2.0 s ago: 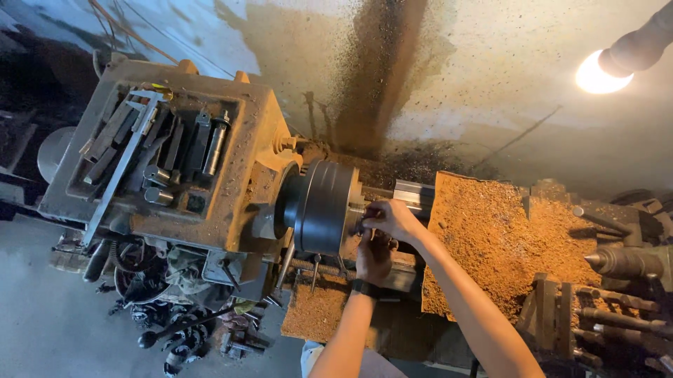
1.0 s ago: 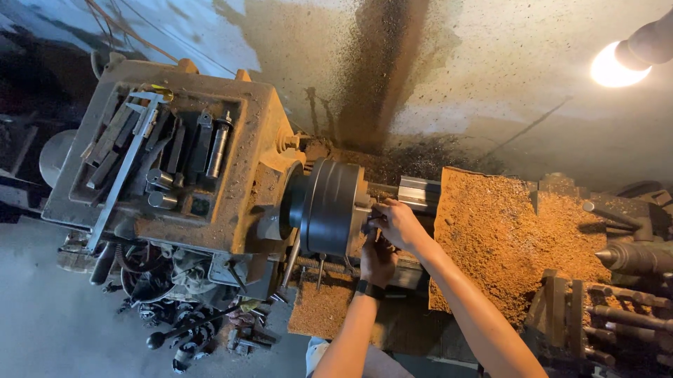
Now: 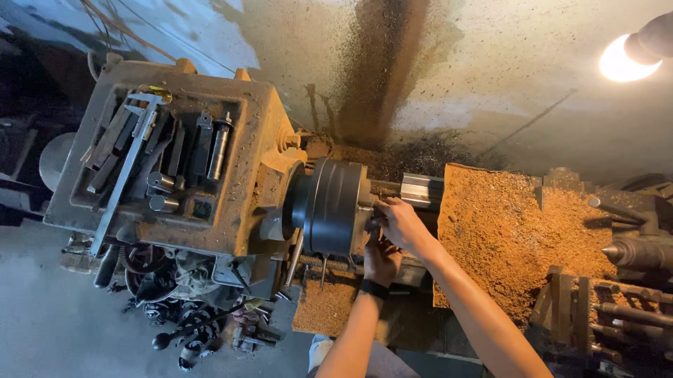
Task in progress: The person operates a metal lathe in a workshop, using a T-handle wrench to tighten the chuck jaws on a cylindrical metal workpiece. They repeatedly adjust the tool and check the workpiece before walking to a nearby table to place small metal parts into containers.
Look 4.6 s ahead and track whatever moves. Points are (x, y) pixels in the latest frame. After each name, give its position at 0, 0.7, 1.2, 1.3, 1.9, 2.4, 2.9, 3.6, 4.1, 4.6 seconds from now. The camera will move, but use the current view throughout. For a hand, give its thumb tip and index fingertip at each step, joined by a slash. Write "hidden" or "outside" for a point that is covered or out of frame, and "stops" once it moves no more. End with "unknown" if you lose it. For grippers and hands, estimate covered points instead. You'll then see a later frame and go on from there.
T-handle chuck wrench: (323, 273) (323, 273) (323, 273) (323, 273) (323, 273) (323, 273) (323, 273) (323, 273) (323, 273) (287, 316)
dark curved abrasive strip: hidden hidden hidden hidden (384, 268) (341, 278) (280, 292) (148, 132) (160, 139) (160, 139)
short steel cylindrical pin: hidden hidden hidden hidden hidden hidden (283, 337) (314, 316) (350, 326) (378, 308)
left hand: (374, 227)/(386, 223) (374, 227)/(384, 224) (374, 226)/(383, 223) (375, 226)/(383, 223) (384, 278)/(393, 278) (234, 288)/(224, 272) (234, 359)/(237, 341) (118, 173)/(113, 160) (333, 278)/(326, 286) (290, 334)/(291, 331)
right hand: (378, 221)/(377, 208) (378, 220)/(377, 207) (379, 219)/(376, 211) (377, 219)/(375, 210) (396, 268)/(402, 256) (309, 349)/(311, 302) (273, 338)/(272, 287) (319, 312)/(314, 302) (348, 319)/(348, 312) (374, 304)/(371, 299)

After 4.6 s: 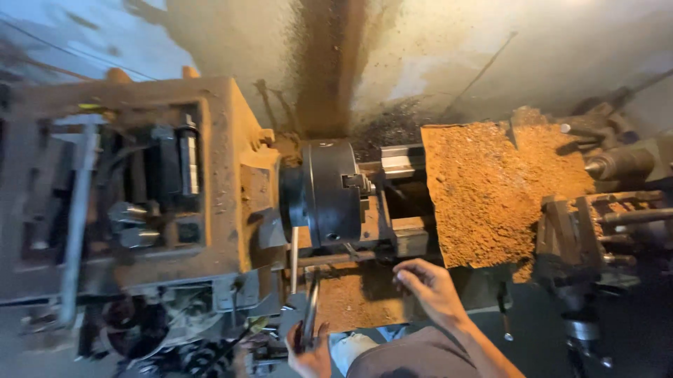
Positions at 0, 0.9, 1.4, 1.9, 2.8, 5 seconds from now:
T-handle chuck wrench: (309, 320) (367, 301) (338, 189) (350, 166) (331, 303) hidden
short steel cylindrical pin: (403, 281) (479, 309) hidden hidden (433, 290) (289, 361)
thin metal rod: (375, 184) (375, 184) hidden hidden (404, 276) hidden
left hand: (314, 339)/(314, 336) (351, 280)/(353, 268) (339, 190)/(319, 149) (350, 167)/(323, 177) (338, 303)/(328, 297) (302, 343)/(307, 335)
right hand: (399, 279)/(393, 274) (483, 295)/(476, 291) (498, 252)/(488, 247) (454, 98)/(446, 88) (431, 271)/(427, 275) unknown

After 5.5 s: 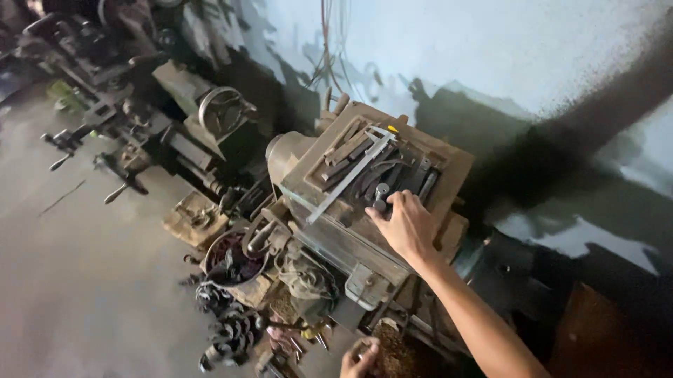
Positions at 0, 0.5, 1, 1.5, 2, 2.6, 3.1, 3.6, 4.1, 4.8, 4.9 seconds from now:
short steel cylindrical pin: (361, 354) (345, 327) (311, 347) outside outside outside outside outside hidden hidden hidden
short steel cylindrical pin: (381, 207) hidden hidden hidden hidden outside hidden hidden hidden outside outside
short steel cylindrical pin: (382, 191) (382, 191) (382, 202) outside outside outside outside outside outside outside outside
left hand: (375, 345)/(377, 342) (361, 323)/(364, 320) (319, 349)/(325, 328) outside outside outside outside outside outside outside outside
right hand: (371, 210)/(393, 202) (392, 179)/(395, 176) (381, 207)/(386, 200) outside outside outside outside outside outside outside outside

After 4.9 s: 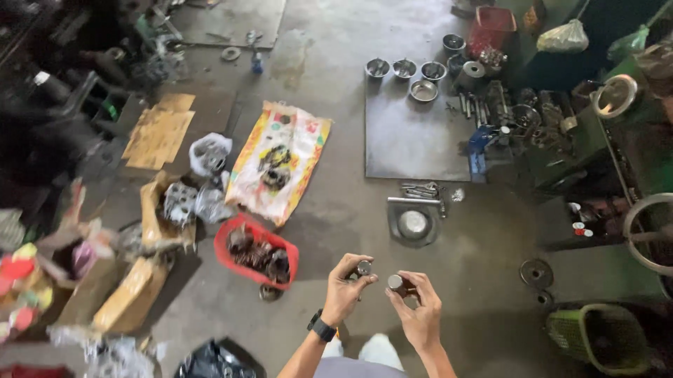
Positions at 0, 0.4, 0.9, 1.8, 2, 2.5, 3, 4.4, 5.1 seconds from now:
short steel cylindrical pin: (396, 282) (433, 158) hidden hidden (441, 103) (420, 82) (418, 79) (409, 83) (409, 84)
short steel cylindrical pin: (364, 269) (401, 131) (427, 51) (420, 62) (419, 64) (397, 82) (404, 81) (385, 89) (386, 76)
thin metal rod: (357, 297) (399, 153) (427, 55) (438, 49) (423, 62) (393, 85) (400, 83) hidden hidden
left hand: (378, 281)/(373, 263) (408, 124)/(411, 128) (436, 39)/(438, 46) (441, 41)/(442, 47) (420, 57)/(420, 62) (398, 80)/(397, 79) (405, 80)/(405, 77) (387, 88)/(384, 84) (372, 96)/(375, 97)
right hand: (391, 291)/(399, 275) (426, 149)/(433, 144) (454, 51)/(456, 48) (450, 83)/(447, 83) (440, 96)/(438, 94) (419, 79)/(418, 74) (417, 75)/(417, 70) (409, 80)/(409, 78) (386, 75)/(385, 73)

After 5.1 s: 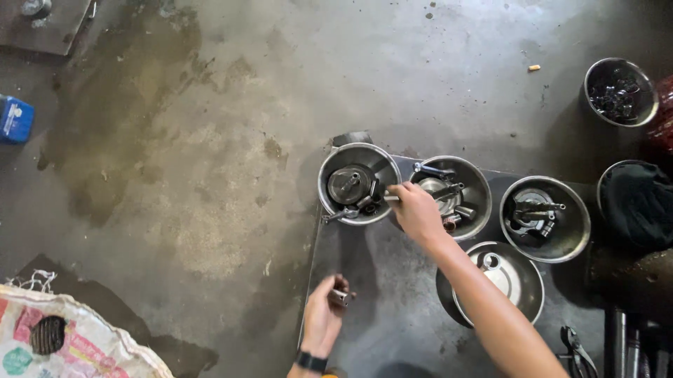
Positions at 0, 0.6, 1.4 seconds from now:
short steel cylindrical pin: (339, 297) (415, 297) (542, 236)
left hand: (330, 278)/(341, 278) (400, 290)/(407, 288) (413, 307)/(417, 311)
right hand: (391, 204)/(390, 193) (422, 307)/(415, 278) (539, 242)/(547, 238)

